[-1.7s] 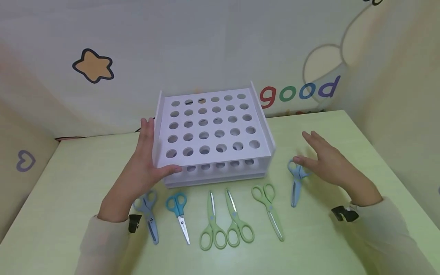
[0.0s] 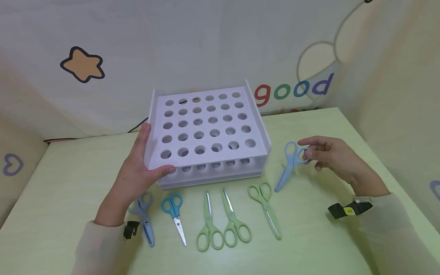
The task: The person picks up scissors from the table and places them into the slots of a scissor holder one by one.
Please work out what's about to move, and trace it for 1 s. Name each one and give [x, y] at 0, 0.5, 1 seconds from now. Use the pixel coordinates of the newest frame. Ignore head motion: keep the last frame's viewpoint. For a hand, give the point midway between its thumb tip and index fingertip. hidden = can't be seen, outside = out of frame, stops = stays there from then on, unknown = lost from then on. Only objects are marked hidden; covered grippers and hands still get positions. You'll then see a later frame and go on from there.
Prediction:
light blue scissors: [291, 163] [296, 151] [290, 136]
right hand: [298, 149] [308, 136] [314, 110]

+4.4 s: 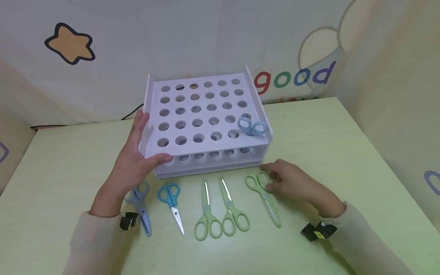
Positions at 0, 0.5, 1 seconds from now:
green scissors: [264, 195] [264, 198] [261, 185]
right hand: [262, 176] [267, 181] [268, 169]

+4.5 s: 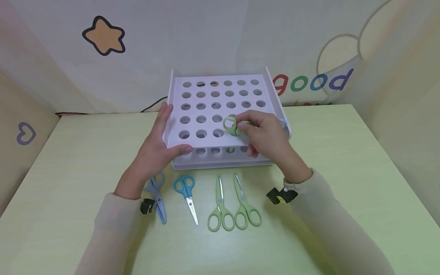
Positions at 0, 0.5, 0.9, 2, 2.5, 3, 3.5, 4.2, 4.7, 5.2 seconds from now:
green scissors: [244, 204] [244, 204] [244, 204] [243, 203] [244, 200] [254, 185] [257, 176] [265, 167] [275, 173] [280, 166]
right hand: [237, 125] [236, 125] [248, 117] [258, 197] [256, 208] [265, 180] [269, 169] [276, 161] [282, 159] [287, 152]

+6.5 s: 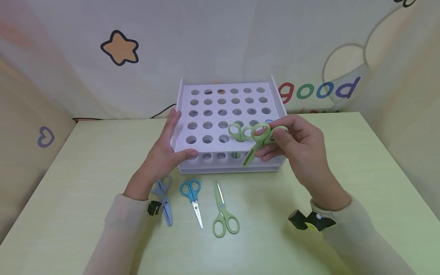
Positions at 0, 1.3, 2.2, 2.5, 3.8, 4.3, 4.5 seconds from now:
green scissors: [260, 141] [233, 125] [216, 123] [212, 124] [207, 136] stops
right hand: [269, 131] [242, 115] [223, 115] [218, 118] [211, 131] stops

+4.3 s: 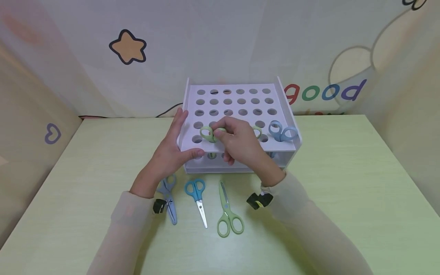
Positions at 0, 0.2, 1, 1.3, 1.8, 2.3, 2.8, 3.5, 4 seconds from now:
right hand: [215, 132] [215, 131] [236, 149] [237, 166] [236, 194] [234, 205] [239, 208] [245, 207] [244, 201]

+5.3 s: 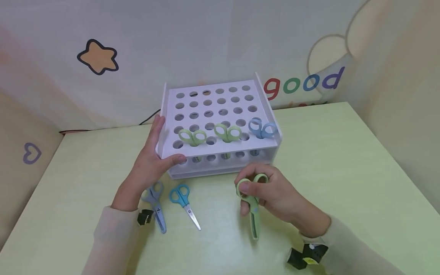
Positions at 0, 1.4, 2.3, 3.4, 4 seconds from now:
green scissors: [253, 202] [273, 159] [277, 94] [259, 114] [257, 117]
right hand: [240, 183] [264, 147] [286, 84] [260, 111] [259, 114]

